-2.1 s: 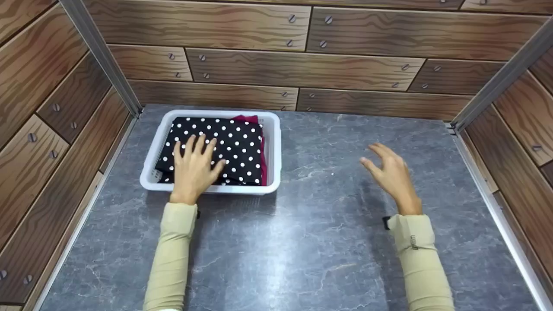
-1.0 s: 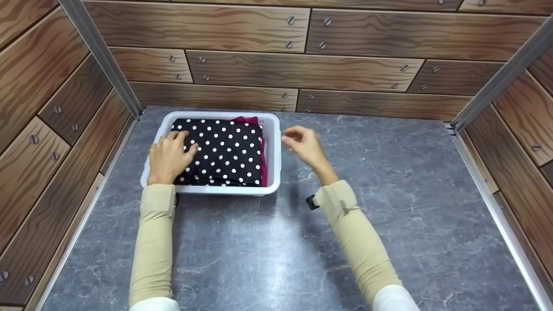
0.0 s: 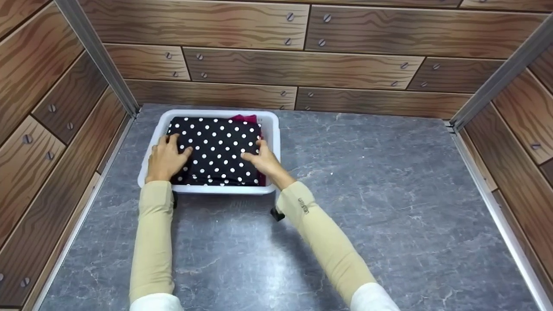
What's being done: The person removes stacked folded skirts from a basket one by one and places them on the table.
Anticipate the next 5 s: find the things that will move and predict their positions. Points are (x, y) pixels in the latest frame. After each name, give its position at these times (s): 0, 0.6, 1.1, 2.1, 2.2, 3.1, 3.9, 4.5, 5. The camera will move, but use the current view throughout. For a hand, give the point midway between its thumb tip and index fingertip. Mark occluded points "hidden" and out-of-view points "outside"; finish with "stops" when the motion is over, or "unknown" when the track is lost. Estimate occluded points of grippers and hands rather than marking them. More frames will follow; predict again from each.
black polka-dot folded skirt: (214, 150) (215, 151) (213, 152) (215, 151) (215, 151) (217, 150) (219, 144) (237, 132) (255, 131)
left hand: (195, 145) (188, 147) (191, 158) (202, 150) (203, 150) (201, 145) (201, 139) (213, 129) (230, 128)
right hand: (259, 152) (255, 154) (250, 159) (260, 149) (257, 150) (251, 158) (258, 148) (278, 138) (295, 138)

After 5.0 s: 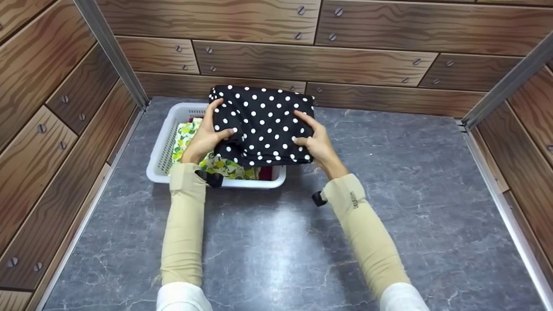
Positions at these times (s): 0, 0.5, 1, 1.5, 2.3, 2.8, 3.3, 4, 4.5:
black polka-dot folded skirt: (263, 125) (288, 124) (313, 124) (328, 128) (345, 134) (345, 139) (336, 140) stops
left hand: (237, 121) (262, 119) (287, 120) (301, 124) (320, 130) (323, 135) (313, 137) (322, 127) (302, 127)
right hand: (303, 133) (327, 133) (352, 134) (365, 136) (380, 142) (381, 147) (380, 138) (352, 134) (325, 131)

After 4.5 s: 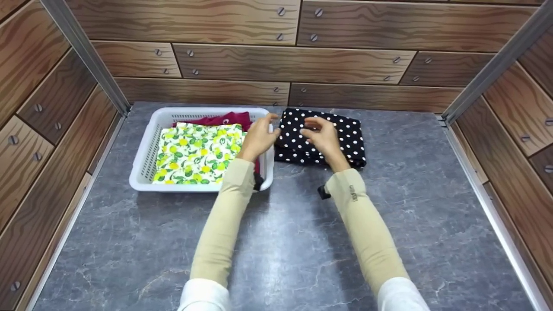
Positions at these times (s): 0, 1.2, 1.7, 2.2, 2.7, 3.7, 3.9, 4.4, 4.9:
left hand: (287, 129) (244, 137) (226, 140) (211, 147) (200, 147) (184, 156) stops
right hand: (310, 131) (277, 138) (261, 144) (251, 149) (250, 154) (246, 161) (244, 162) (241, 164) (240, 165)

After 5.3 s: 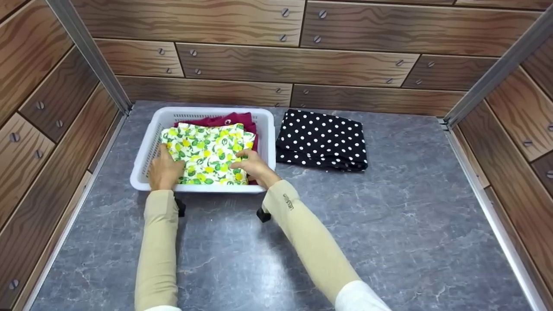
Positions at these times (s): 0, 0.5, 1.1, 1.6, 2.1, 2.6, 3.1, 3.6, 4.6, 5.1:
lemon-print folded skirt: (206, 155) (208, 154) (209, 155) (209, 155) (210, 154) (217, 141) (230, 138) (248, 138) (286, 145) (310, 152)
left hand: (185, 156) (188, 153) (199, 159) (198, 158) (196, 151) (201, 143) (212, 140) (228, 140) (265, 145) (288, 151)
right hand: (241, 165) (240, 165) (242, 162) (241, 164) (247, 155) (258, 142) (272, 141) (288, 143) (327, 152) (350, 160)

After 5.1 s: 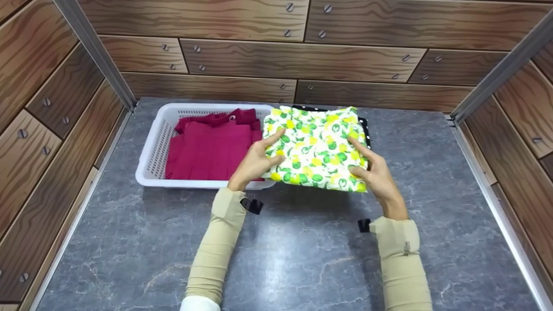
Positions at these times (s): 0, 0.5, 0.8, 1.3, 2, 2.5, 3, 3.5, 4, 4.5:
lemon-print folded skirt: (314, 149) (335, 164) (341, 173) (332, 199) (331, 191) stops
left hand: (292, 148) (312, 160) (319, 170) (315, 191) (309, 190) (306, 202) (277, 163) (237, 148) (219, 138) (207, 142)
right hand: (355, 156) (372, 170) (378, 178) (367, 201) (367, 194) (373, 187) (341, 153) (290, 144) (268, 142) (255, 149)

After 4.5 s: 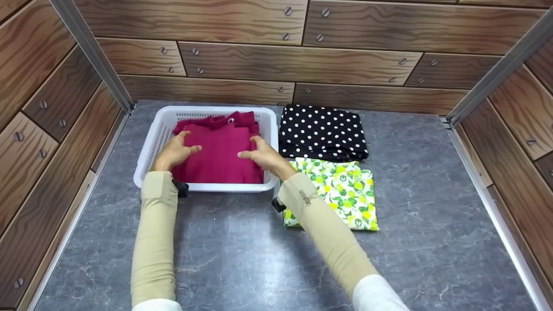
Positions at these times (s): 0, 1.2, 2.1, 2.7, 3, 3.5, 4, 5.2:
magenta pleated folded skirt: (216, 149) (216, 149) (216, 150) (216, 150) (218, 151) (217, 152) (219, 154) (226, 131)
left hand: (206, 144) (199, 143) (195, 150) (198, 152) (200, 150) (209, 154) (210, 158) (211, 134)
right hand: (253, 151) (256, 157) (256, 158) (252, 158) (256, 158) (252, 153) (246, 161) (262, 135)

